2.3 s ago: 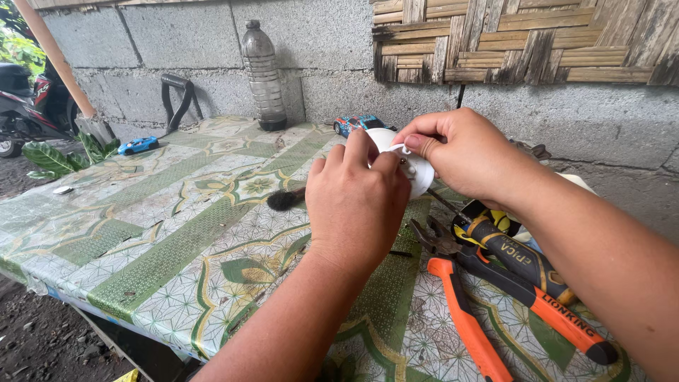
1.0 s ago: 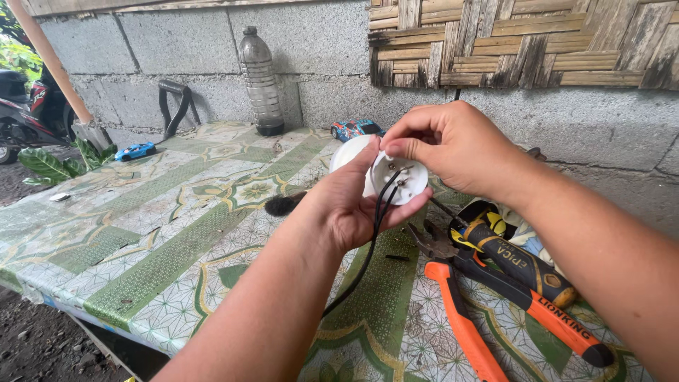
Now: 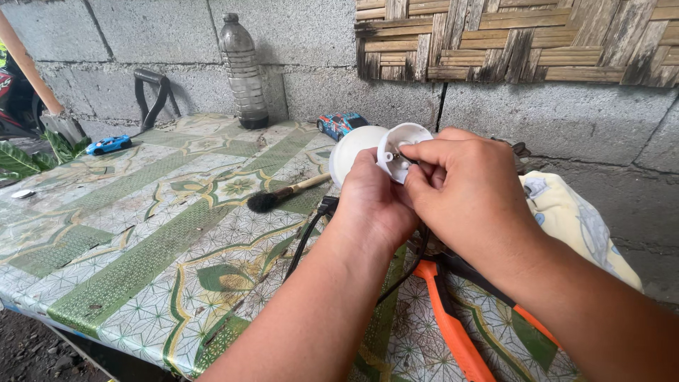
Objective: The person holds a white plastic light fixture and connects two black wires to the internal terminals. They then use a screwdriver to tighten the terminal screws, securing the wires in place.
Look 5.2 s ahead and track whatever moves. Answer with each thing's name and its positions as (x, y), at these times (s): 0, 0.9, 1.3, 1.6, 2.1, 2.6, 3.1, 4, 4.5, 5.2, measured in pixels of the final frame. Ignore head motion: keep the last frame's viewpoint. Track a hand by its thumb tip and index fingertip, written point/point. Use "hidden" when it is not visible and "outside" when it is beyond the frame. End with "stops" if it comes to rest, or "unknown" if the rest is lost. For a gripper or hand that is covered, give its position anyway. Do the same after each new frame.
white light socket with bulb: (388, 154) (385, 151) (390, 152) (388, 147) (399, 150) (400, 150) stops
black power cord with plug: (403, 278) (402, 258) (411, 259) (411, 250) (422, 256) (429, 264) (447, 290) (471, 297) (471, 304) (455, 297)
left hand: (378, 147)/(416, 135) (362, 149)/(397, 136) (387, 147)/(412, 136) (373, 151)/(405, 132) (404, 141)/(433, 138) (401, 152)/(425, 143) (395, 152)/(416, 136) (408, 159)/(432, 143) (403, 162)/(429, 142) (404, 167)/(422, 145)
right hand: (412, 170)/(404, 146) (421, 170)/(416, 156) (413, 167)/(412, 157) (428, 146)/(422, 134) (427, 145)/(422, 143) (406, 176)/(407, 173) (420, 188)/(425, 180) (434, 178)/(425, 180) (423, 188)/(425, 178) (422, 181)/(426, 177)

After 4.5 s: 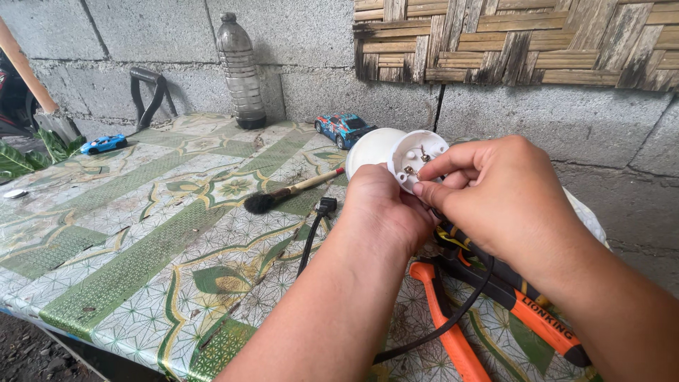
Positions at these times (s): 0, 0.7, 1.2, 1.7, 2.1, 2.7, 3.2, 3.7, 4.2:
white light socket with bulb: (403, 157) (401, 153) (402, 151) (400, 154) (394, 156) (387, 155) (387, 161) (392, 158) (386, 160)
black power cord with plug: (467, 305) (451, 297) (448, 295) (447, 294) (429, 266) (423, 261) (426, 257) (430, 260) (428, 254)
left hand: (400, 164)/(425, 143) (401, 169)/(418, 147) (404, 163)/(425, 142) (396, 166)/(418, 144) (393, 167)/(410, 146) (390, 165)/(412, 158) (385, 168)/(404, 150) (395, 168)/(407, 145) (392, 168)/(413, 147)
right hand: (420, 189)/(421, 180) (418, 182)/(423, 178) (420, 183)/(420, 173) (412, 177)/(430, 158) (431, 164)/(428, 170) (426, 160)/(407, 168) (428, 174)/(419, 174) (432, 175)/(434, 151) (436, 141)/(421, 154)

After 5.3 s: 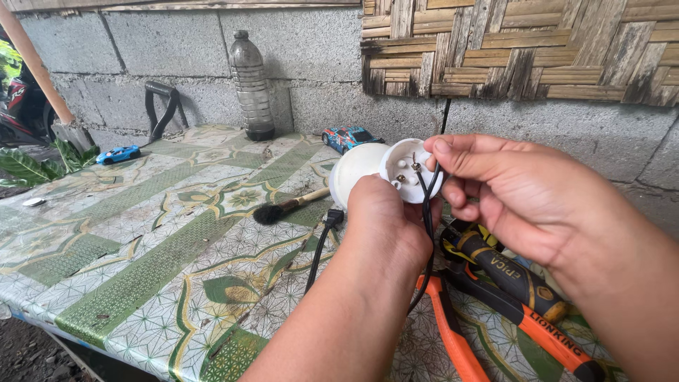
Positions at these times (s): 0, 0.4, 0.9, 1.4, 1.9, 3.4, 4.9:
white light socket with bulb: (394, 167) (392, 161) (396, 163) (397, 160) (399, 160) (410, 170) (405, 167)
black power cord with plug: (430, 263) (428, 260) (446, 304) (454, 313) (457, 311) (478, 334) (452, 307)
left hand: (393, 176)/(408, 153) (394, 173)/(408, 153) (387, 169)/(410, 145) (386, 164)/(403, 142) (390, 164)/(408, 143) (408, 186)/(423, 162) (397, 174)/(414, 151)
right hand: (447, 148)/(432, 152) (428, 183)/(418, 178) (425, 209)/(421, 198) (431, 206)/(428, 186) (434, 202)/(429, 182) (435, 204)/(440, 191) (429, 202)/(435, 213)

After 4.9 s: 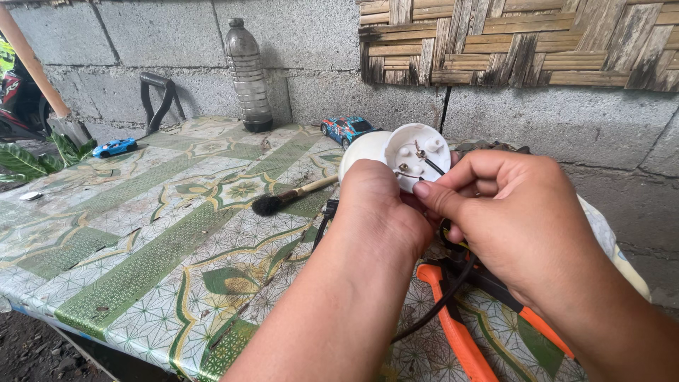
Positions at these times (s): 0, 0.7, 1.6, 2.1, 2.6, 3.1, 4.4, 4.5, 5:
white light socket with bulb: (401, 156) (400, 157) (403, 155) (402, 160) (404, 162) (412, 153) (416, 147) stops
black power cord with plug: (449, 295) (451, 300) (456, 299) (466, 314) (464, 304) (454, 304) (454, 301) (457, 301) (467, 300)
left hand: (393, 163)/(410, 140) (395, 166)/(413, 142) (395, 167)/(415, 143) (402, 168)/(422, 143) (406, 175)/(427, 156) (404, 167)/(421, 144) (407, 170)/(427, 151) (407, 170)/(427, 152) (412, 169)/(434, 153)
right hand: (424, 190)/(431, 201) (420, 191)/(431, 200) (430, 198)/(422, 176) (427, 197)/(428, 187) (428, 196)/(428, 199) (430, 185)/(438, 185) (427, 173)/(433, 173) (431, 174)/(437, 178) (433, 177)/(440, 170)

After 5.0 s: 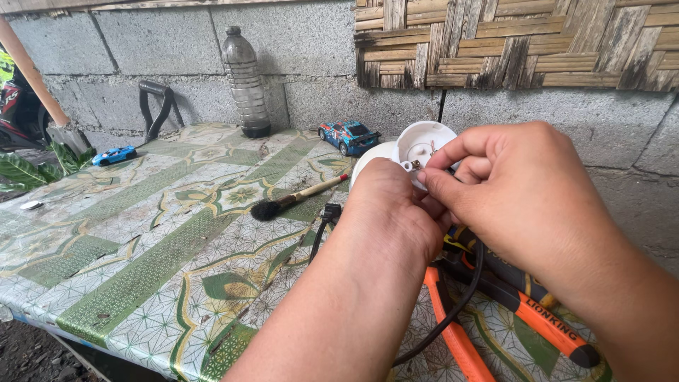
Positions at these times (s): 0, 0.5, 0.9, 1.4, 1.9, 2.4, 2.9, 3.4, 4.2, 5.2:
black power cord with plug: (465, 301) (467, 301) (466, 300) (464, 297) (451, 290) (460, 293) (466, 298) (461, 287) (460, 295) (451, 288)
right hand: (429, 180)/(436, 173) (430, 181)/(437, 176) (433, 175)/(433, 166) (432, 174)/(433, 169) (433, 182)/(438, 171) (433, 185)/(442, 163) (439, 189)/(448, 170) (442, 173)/(437, 172) (429, 163)/(426, 164) (442, 182)/(445, 176)

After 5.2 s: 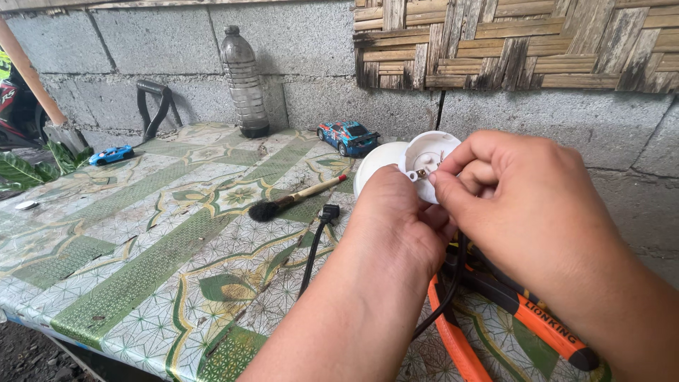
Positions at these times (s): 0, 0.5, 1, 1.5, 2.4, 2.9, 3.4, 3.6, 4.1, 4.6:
white light socket with bulb: (416, 163) (418, 156) (418, 154) (419, 150) (419, 154) (420, 165) (387, 158) (382, 159) (385, 160) (390, 178)
black power cord with plug: (451, 291) (458, 293) (460, 300) (458, 292) (456, 293) (447, 289) (393, 281) (375, 276) (362, 271) (349, 276)
left hand: (403, 175)/(431, 165) (405, 175)/(431, 164) (405, 175)/(429, 163) (405, 173)/(426, 161) (414, 170)/(432, 158) (386, 145)/(441, 167) (408, 155)/(388, 158) (408, 164)/(408, 191) (397, 161)/(401, 183) (363, 175)/(363, 194)
right hand: (442, 184)/(445, 179) (441, 172)/(456, 171) (435, 177)/(446, 171) (442, 182)/(447, 169) (439, 182)/(450, 182) (440, 172)/(443, 166) (428, 143)/(412, 149) (420, 153)/(408, 161) (415, 135)/(409, 139) (394, 211)/(362, 166)

